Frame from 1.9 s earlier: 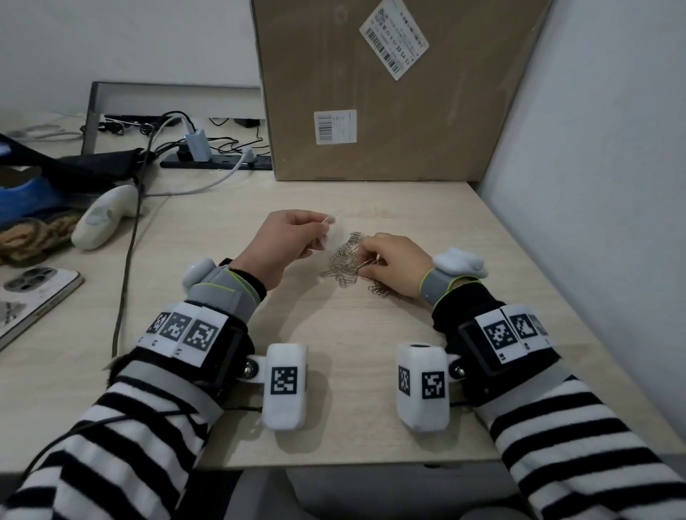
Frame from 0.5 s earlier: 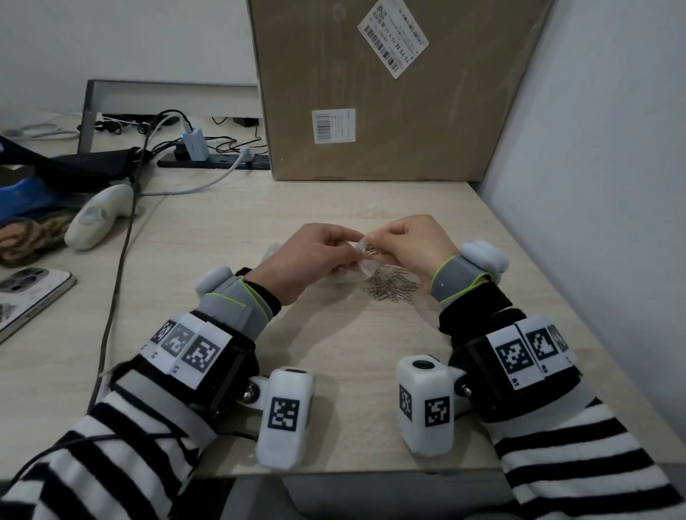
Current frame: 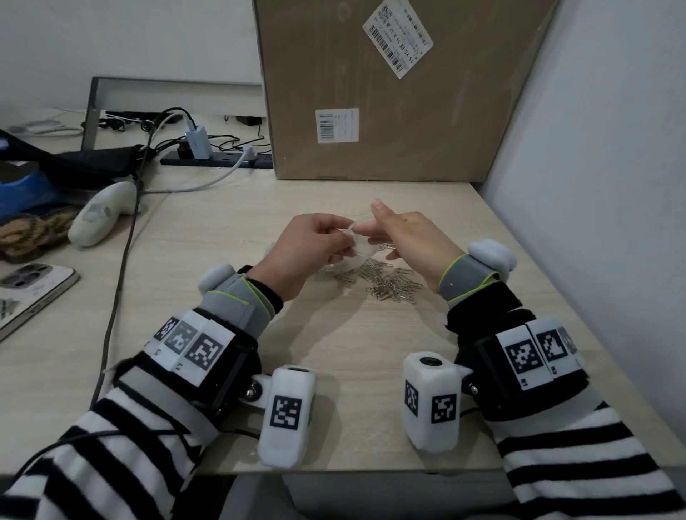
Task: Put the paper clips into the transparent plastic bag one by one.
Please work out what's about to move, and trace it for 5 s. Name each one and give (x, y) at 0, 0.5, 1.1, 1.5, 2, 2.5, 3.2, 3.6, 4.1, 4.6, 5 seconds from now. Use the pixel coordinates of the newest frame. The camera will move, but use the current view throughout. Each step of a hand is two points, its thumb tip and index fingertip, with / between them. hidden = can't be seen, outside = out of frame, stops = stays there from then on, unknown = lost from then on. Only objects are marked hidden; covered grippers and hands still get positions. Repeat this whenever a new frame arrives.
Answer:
transparent plastic bag: (352, 255) (295, 241) (293, 240) (291, 239) (296, 242) (333, 244) (344, 249) (345, 249) (353, 251) stops
pile of metal paper clips: (388, 281) (388, 281) (349, 255) (339, 253) (345, 253) (363, 257) (366, 266) (379, 268) (390, 281) stops
left hand: (349, 238)/(353, 226) (279, 206)/(284, 195) (278, 206)/(283, 196) (274, 200)/(279, 193) (289, 202)/(294, 203) (325, 234)/(336, 224) (333, 243)/(344, 236) (334, 241)/(343, 233) (348, 239)/(353, 230) (359, 245)/(359, 235) (352, 238)/(354, 229)
right hand: (376, 197)/(353, 225) (388, 259)/(403, 294) (357, 266)/(357, 299) (356, 244)/(341, 260) (362, 238)/(347, 240) (357, 278)/(357, 241) (362, 264)/(367, 253) (374, 243)/(379, 235) (367, 234)/(372, 227) (363, 224)/(363, 224) (375, 202)/(356, 220)

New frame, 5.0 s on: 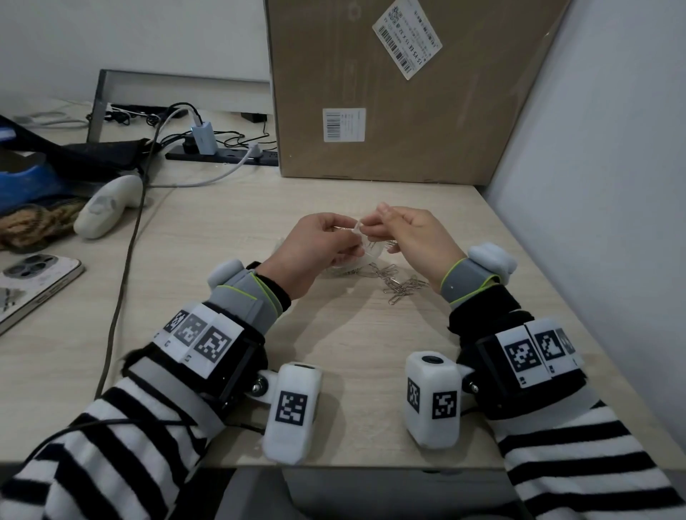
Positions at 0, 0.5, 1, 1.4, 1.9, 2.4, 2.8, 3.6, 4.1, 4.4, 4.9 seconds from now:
transparent plastic bag: (360, 255) (353, 247) (346, 245) (338, 245) (334, 243) (333, 242) (331, 242) (348, 245) (358, 250) (363, 266) (358, 261)
pile of metal paper clips: (397, 282) (397, 282) (372, 266) (368, 261) (368, 261) (368, 261) (363, 256) (362, 268) (362, 275) stops
left hand: (358, 237)/(360, 228) (351, 232)/(348, 216) (340, 226)/(337, 212) (333, 220)/(330, 207) (328, 216)/(325, 203) (326, 215)/(324, 202) (326, 215)/(324, 203) (343, 229)/(345, 215) (354, 239)/(356, 228) (366, 248)/(370, 238) (362, 242)/(365, 230)
right hand: (382, 202)/(362, 220) (397, 204)/(382, 216) (388, 243)/(390, 262) (413, 223)/(410, 232) (416, 219)/(416, 251) (390, 235)/(397, 266) (378, 247)/(376, 253) (374, 264)/(375, 261) (387, 219)/(390, 219) (373, 241)/(375, 242) (382, 215)/(369, 229)

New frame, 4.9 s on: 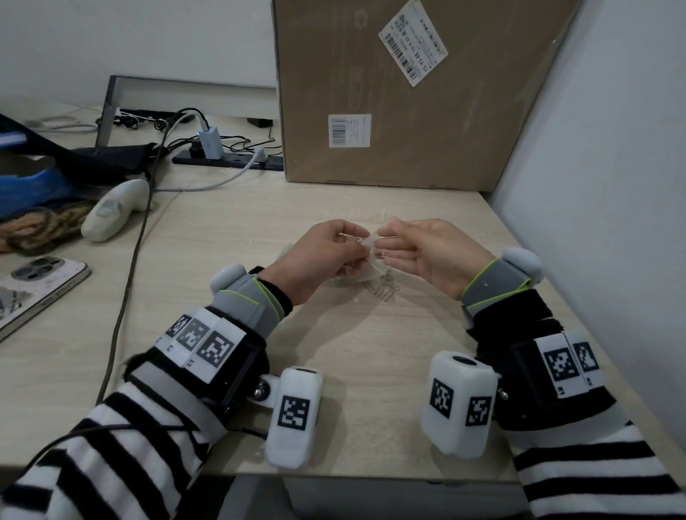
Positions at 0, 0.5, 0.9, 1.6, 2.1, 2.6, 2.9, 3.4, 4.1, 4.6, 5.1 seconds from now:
transparent plastic bag: (362, 267) (335, 252) (340, 253) (310, 233) (267, 252) (299, 259) (297, 259) (301, 260) (286, 260) (294, 261) (304, 270)
pile of metal paper clips: (379, 285) (379, 285) (379, 285) (379, 285) (379, 285) (333, 260) (345, 256) (339, 272) (333, 273) (328, 282) (344, 278)
left hand: (367, 248)/(369, 236) (332, 222)/(338, 206) (345, 225)/(350, 207) (294, 163)/(303, 165) (272, 193)/(276, 186) (298, 218)/(301, 216) (294, 214)/(296, 217) (295, 214)/(296, 216) (275, 207)/(274, 210) (297, 207)/(297, 209) (327, 223)/(331, 219)
right hand: (387, 221)/(374, 235) (406, 216)/(394, 224) (360, 230)/(364, 245) (316, 152)/(314, 168) (401, 301)/(416, 325) (361, 248)/(358, 257) (347, 231)/(343, 217) (353, 247)/(355, 256) (328, 247)/(333, 233) (346, 252)/(344, 239) (357, 285)/(359, 251)

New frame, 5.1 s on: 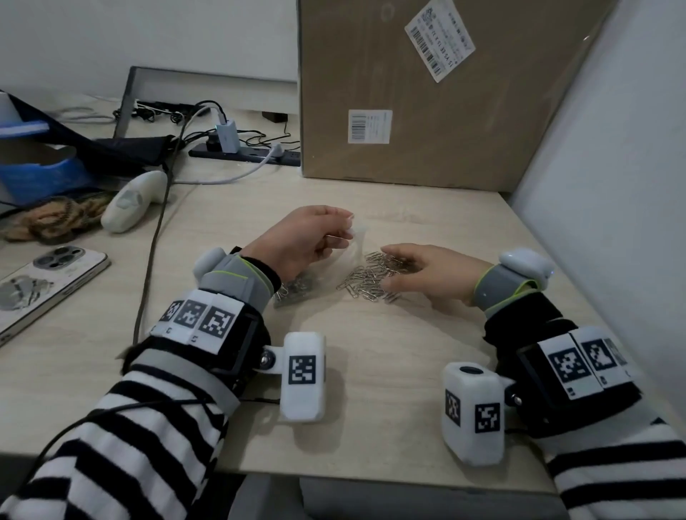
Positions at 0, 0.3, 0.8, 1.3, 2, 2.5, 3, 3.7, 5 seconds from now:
transparent plastic bag: (325, 268) (328, 272) (325, 264) (363, 280) (370, 285) (366, 280) (362, 273) (329, 265) (279, 231)
pile of metal paper clips: (374, 278) (379, 283) (387, 284) (400, 295) stops
left hand: (349, 220)/(353, 216) (359, 234)/(364, 227) (349, 220)/(352, 211) (384, 265)/(383, 242) (392, 268)/(397, 240) (391, 260)/(391, 234) (388, 242)/(384, 221) (368, 213)/(368, 193) (277, 181)/(279, 178)
right hand: (378, 285)/(379, 250) (387, 289)/(380, 270) (400, 266)/(399, 262) (397, 248)/(399, 242) (396, 264)/(396, 261) (408, 237)/(393, 239) (411, 240)/(394, 218) (369, 213)/(379, 223) (427, 284)/(424, 296)

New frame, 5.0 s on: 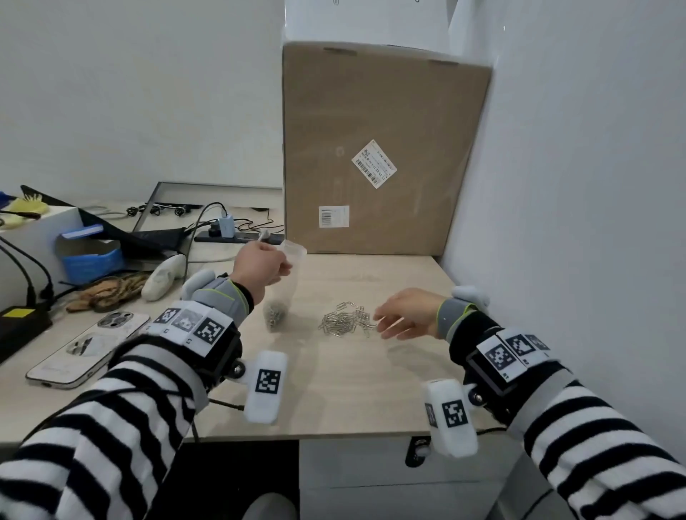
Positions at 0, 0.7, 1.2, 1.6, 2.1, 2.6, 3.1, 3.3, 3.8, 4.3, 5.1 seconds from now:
transparent plastic bag: (282, 287) (298, 300) (309, 296) (313, 297) (329, 296) (333, 295) (339, 306) (340, 306) (345, 312) (342, 311) (350, 315)
pile of metal paper clips: (347, 319) (337, 309) (352, 311) (349, 314) (345, 315) (349, 315) (354, 318) stops
left hand: (280, 257)/(282, 255) (309, 268)/(308, 267) (317, 269)/(317, 268) (322, 271)/(320, 272) (334, 275)/(334, 279) (336, 282)/(336, 282) (346, 295)/(346, 292) (347, 296)/(345, 293) (351, 302)/(354, 297) (348, 299)/(350, 294) (354, 308)/(359, 303)
right hand: (376, 312)/(374, 320) (348, 306)/(341, 304) (361, 305)/(358, 318) (355, 295)/(353, 288) (344, 325)/(341, 313) (359, 299)/(357, 299) (361, 286)/(362, 283) (362, 283)/(363, 280) (356, 300)/(355, 299) (362, 280)/(356, 287) (359, 300)/(361, 294)

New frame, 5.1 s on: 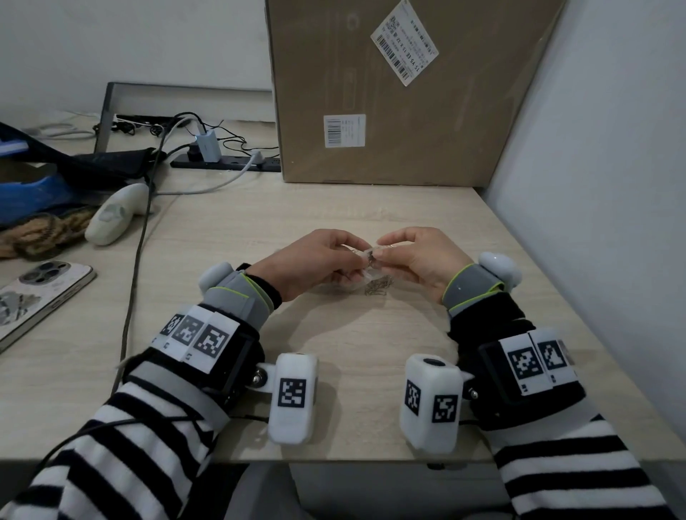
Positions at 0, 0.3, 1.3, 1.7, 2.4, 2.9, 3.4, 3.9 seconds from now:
transparent plastic bag: (359, 272) (350, 269) (319, 236) (311, 235) (275, 260) (291, 258) stops
pile of metal paper clips: (371, 284) (371, 284) (371, 284) (371, 284) (371, 284) (355, 276) (351, 278) (323, 280)
left hand: (365, 262)/(373, 255) (360, 250)/(365, 239) (312, 183)/(321, 184) (288, 150)/(288, 158) (277, 205)/(284, 212) (295, 214)/(301, 219) (296, 214)/(297, 215) (294, 217)/(295, 219)
right hand: (373, 252)/(376, 243) (381, 235)/(364, 239) (334, 181)/(342, 198) (366, 153)/(357, 196) (406, 265)/(409, 253) (374, 268)/(385, 249) (341, 259)/(345, 238) (325, 290)/(318, 268)

